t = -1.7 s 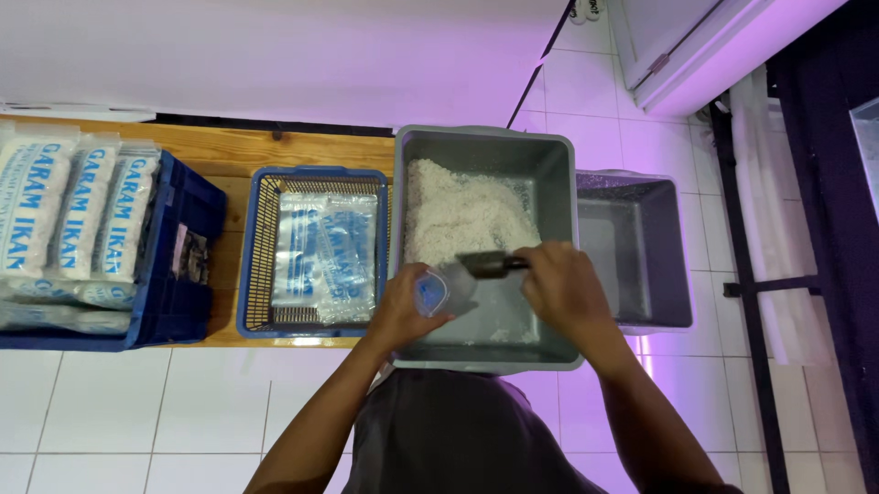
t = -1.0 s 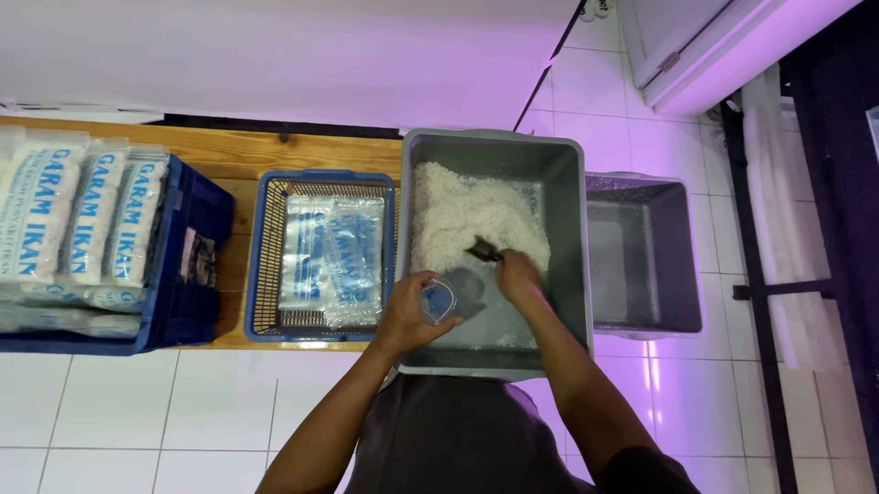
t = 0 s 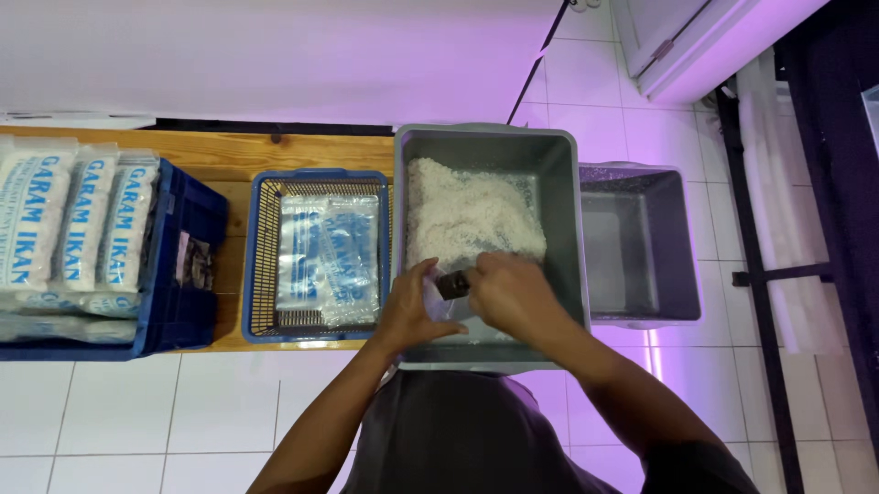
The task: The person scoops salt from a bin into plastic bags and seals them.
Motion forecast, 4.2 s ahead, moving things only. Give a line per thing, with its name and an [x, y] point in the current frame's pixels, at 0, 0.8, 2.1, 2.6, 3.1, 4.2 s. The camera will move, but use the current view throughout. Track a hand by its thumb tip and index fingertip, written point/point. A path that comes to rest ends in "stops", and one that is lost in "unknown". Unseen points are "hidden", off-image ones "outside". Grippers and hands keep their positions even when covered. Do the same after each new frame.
dark hand scoop: [455, 284] [464, 299] [460, 301] [509, 270] [459, 248] [488, 257]
left hand: [461, 333]/[434, 259] [454, 336]/[447, 269] [467, 322]/[455, 278] [453, 316]/[441, 278] [451, 316]/[436, 277] [455, 314]/[432, 272]
right hand: [474, 294]/[476, 283] [484, 307]/[490, 302] [484, 305]/[483, 293] [526, 282]/[534, 281] [479, 257]/[482, 253] [522, 267]/[521, 257]

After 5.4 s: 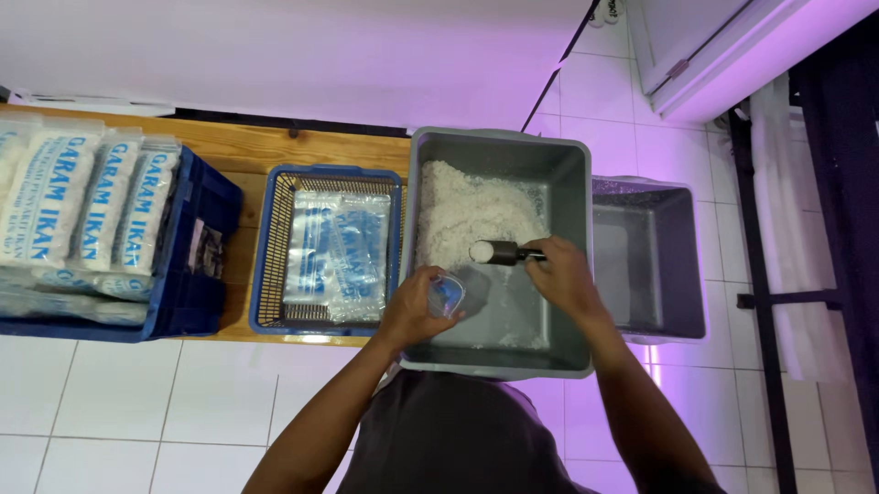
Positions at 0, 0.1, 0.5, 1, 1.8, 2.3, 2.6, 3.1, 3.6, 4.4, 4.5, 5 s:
dark hand scoop: [503, 252] [501, 259] [456, 285] [520, 262] [498, 253] [459, 290] [494, 264] [484, 258] [477, 253] [478, 279] [495, 265] [458, 254]
right hand: [529, 260]/[526, 248] [532, 267]/[529, 252] [481, 285]/[474, 279] [540, 272]/[544, 267] [526, 257]/[522, 246] [474, 295]/[485, 295] [513, 280]/[521, 267] [465, 300]/[467, 298] [494, 267]/[497, 259] [502, 290]/[505, 284] [516, 282]/[526, 269] [468, 268]/[477, 267]

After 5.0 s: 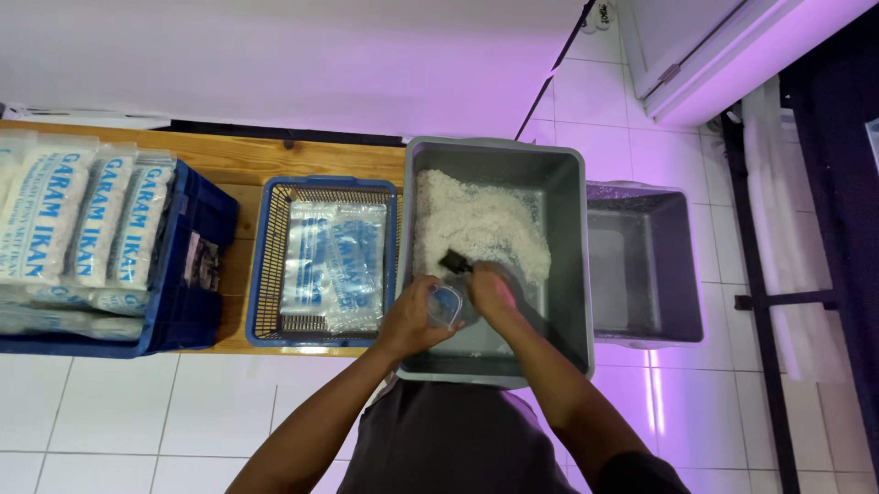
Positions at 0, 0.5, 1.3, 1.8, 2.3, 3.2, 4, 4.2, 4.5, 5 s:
dark hand scoop: [456, 262] [490, 262] [506, 278] [543, 280] [475, 254] [455, 294] [521, 244] [486, 242] [497, 251] [479, 290]
right hand: [466, 276]/[475, 275] [515, 272]/[512, 261] [527, 298]/[537, 297] [549, 300]/[549, 301] [485, 266]/[487, 263] [473, 306]/[482, 297] [528, 273]/[536, 258] [498, 267]/[503, 257] [513, 268]/[514, 260] [507, 302]/[504, 288]

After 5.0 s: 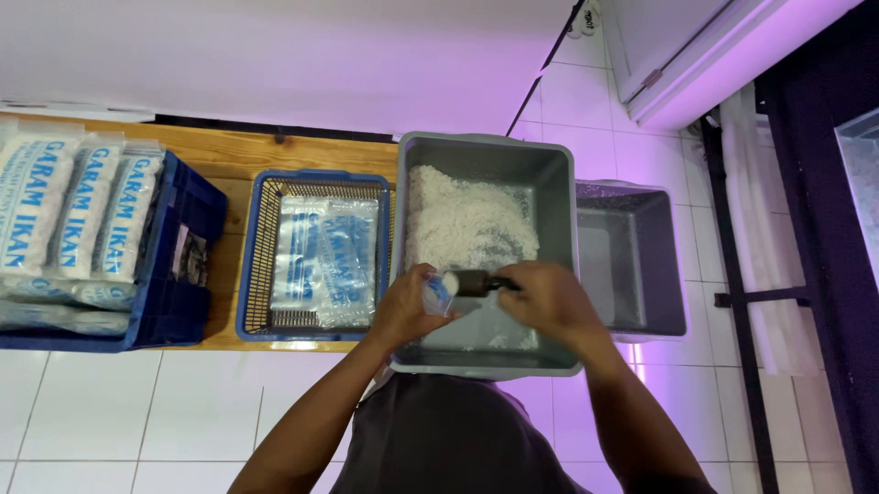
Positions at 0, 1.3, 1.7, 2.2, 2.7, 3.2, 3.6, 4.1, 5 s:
dark hand scoop: [472, 283] [458, 248] [490, 245] [458, 287] [522, 264] [464, 249] [475, 249] [482, 276] [531, 249]
right hand: [500, 294]/[497, 281] [470, 267]/[469, 256] [515, 265]/[510, 257] [481, 303]/[482, 291] [530, 285]/[539, 276] [475, 269]/[476, 262] [492, 263]/[490, 257] [516, 288]/[506, 273] [538, 269]/[543, 266]

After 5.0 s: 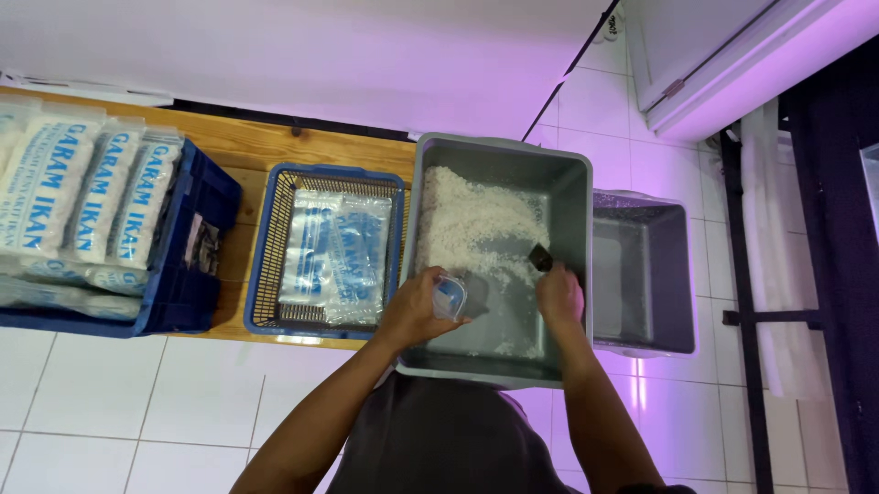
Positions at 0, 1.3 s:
dark hand scoop: [541, 258] [470, 293]
right hand: [548, 279]/[553, 276] [493, 300]/[491, 289]

